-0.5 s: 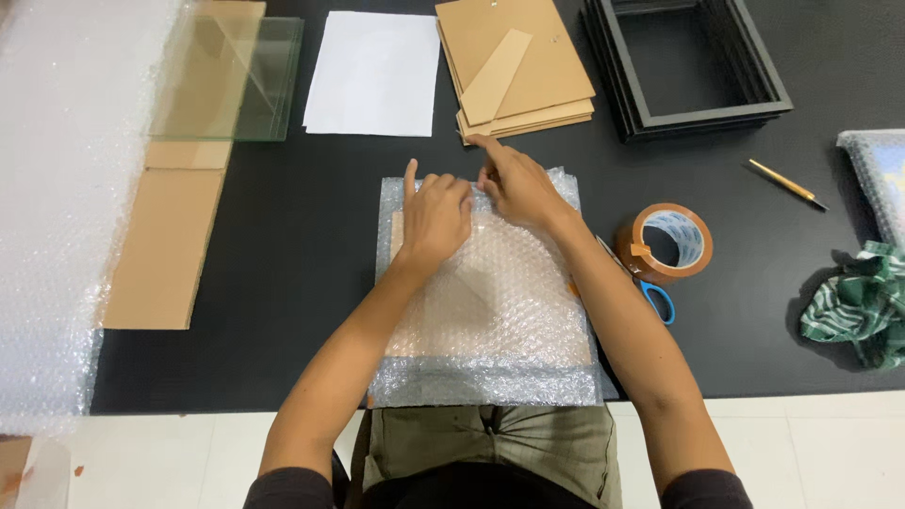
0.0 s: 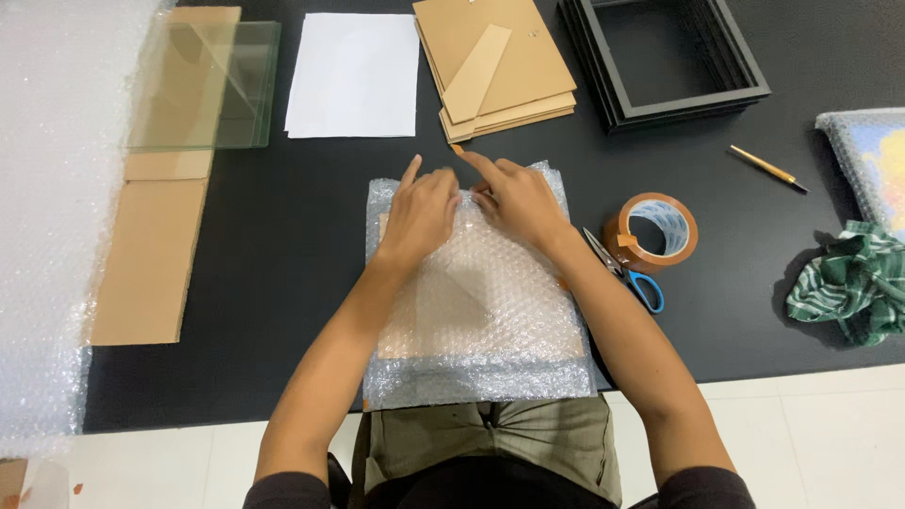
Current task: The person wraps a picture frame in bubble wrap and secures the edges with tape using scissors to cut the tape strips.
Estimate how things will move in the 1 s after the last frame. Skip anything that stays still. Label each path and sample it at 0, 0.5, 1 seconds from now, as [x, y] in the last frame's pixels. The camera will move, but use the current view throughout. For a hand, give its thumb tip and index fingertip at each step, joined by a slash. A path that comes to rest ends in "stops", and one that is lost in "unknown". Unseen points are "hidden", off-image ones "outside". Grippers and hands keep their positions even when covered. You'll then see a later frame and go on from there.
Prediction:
small strip of brown tape: [457, 148] [467, 190] [465, 204]
right hand: [481, 197]/[463, 157] [472, 177]/[472, 170] [466, 193]/[468, 196]

